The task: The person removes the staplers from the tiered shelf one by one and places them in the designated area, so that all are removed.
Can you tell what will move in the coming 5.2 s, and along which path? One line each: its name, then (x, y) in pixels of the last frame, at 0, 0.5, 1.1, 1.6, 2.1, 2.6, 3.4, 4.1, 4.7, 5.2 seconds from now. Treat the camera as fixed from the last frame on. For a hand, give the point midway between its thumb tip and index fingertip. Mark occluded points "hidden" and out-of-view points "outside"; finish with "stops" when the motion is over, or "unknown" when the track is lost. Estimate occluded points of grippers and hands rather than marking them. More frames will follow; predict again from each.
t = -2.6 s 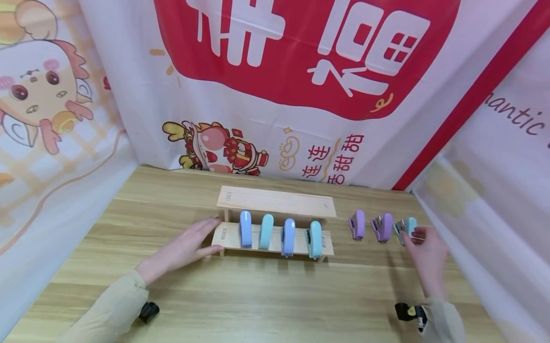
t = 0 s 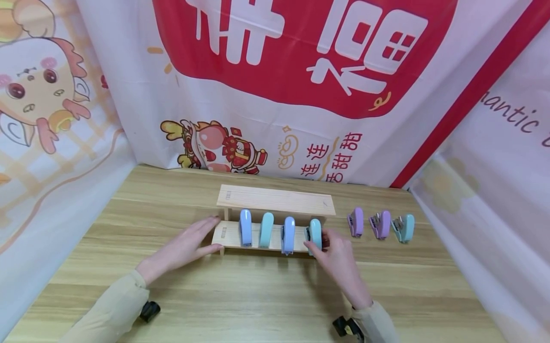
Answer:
teal mini stapler: (315, 235) (314, 236) (319, 238) (332, 239) (353, 241) (368, 246) (367, 252) stops
right hand: (306, 240) (308, 238) (314, 240) (329, 241) (350, 244) (363, 249) stops

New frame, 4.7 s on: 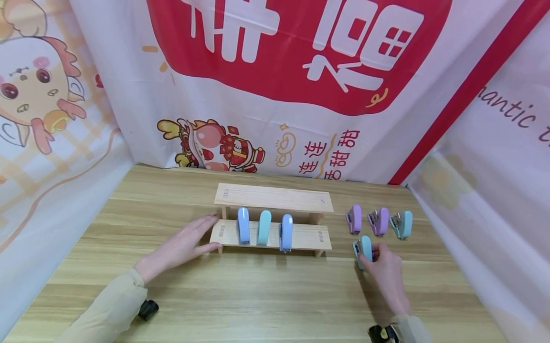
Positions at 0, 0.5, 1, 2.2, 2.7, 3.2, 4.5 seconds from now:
right hand: (360, 252) (362, 248) (354, 239) (310, 231) (292, 234) (282, 235) (280, 233)

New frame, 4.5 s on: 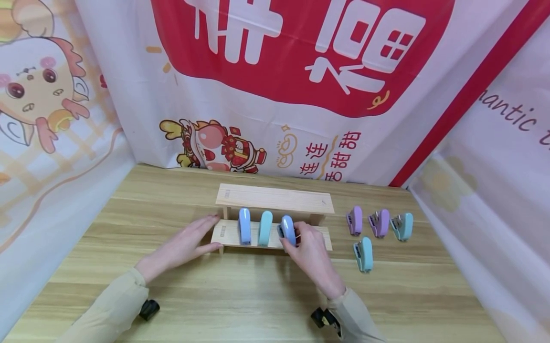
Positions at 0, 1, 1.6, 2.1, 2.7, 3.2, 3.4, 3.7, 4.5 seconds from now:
blue mini stapler: (287, 232) (304, 231) (334, 231) (362, 232) (387, 239) (395, 246) (396, 248) (396, 250) (394, 255)
right hand: (281, 233) (302, 233) (332, 233) (360, 236) (384, 241) (392, 247) (393, 250) (394, 252) (392, 255)

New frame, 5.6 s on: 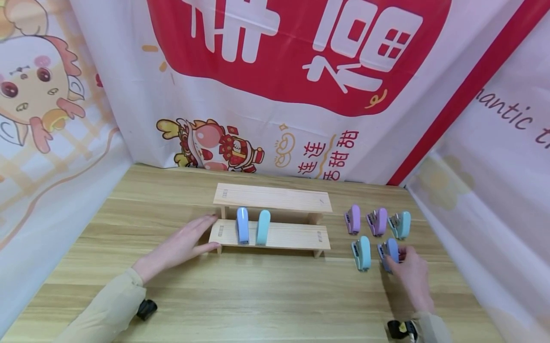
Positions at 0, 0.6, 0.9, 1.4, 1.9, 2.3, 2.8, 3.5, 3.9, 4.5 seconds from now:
right hand: (388, 254) (387, 239) (380, 232) (348, 228) (310, 228) (284, 232) (263, 232) (262, 231) (261, 230) (269, 231)

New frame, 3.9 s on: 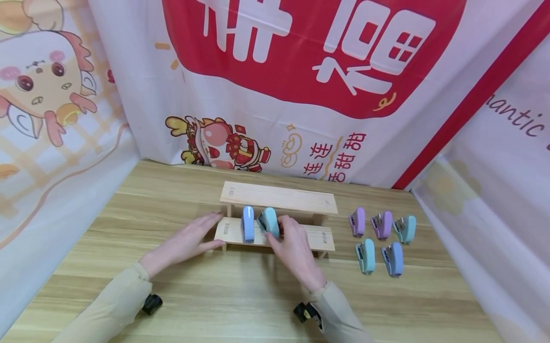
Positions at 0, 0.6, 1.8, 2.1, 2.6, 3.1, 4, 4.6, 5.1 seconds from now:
teal mini stapler: (270, 224) (275, 226) (341, 226) (365, 228) (397, 237) (415, 245) (428, 256) (425, 259) (422, 260)
right hand: (267, 229) (275, 230) (342, 230) (364, 234) (395, 243) (412, 250) (426, 262) (423, 264) (421, 265)

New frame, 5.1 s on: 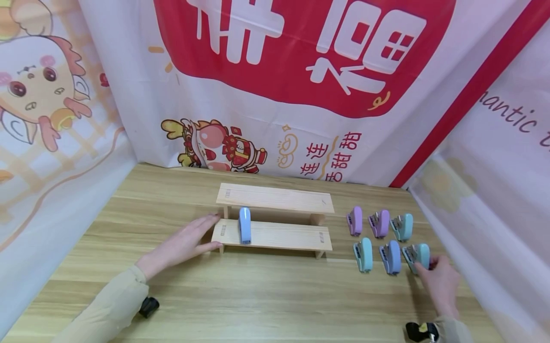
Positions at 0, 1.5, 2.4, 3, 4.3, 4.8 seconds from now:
right hand: (418, 263) (420, 250) (368, 230) (329, 225) (250, 231) (241, 229)

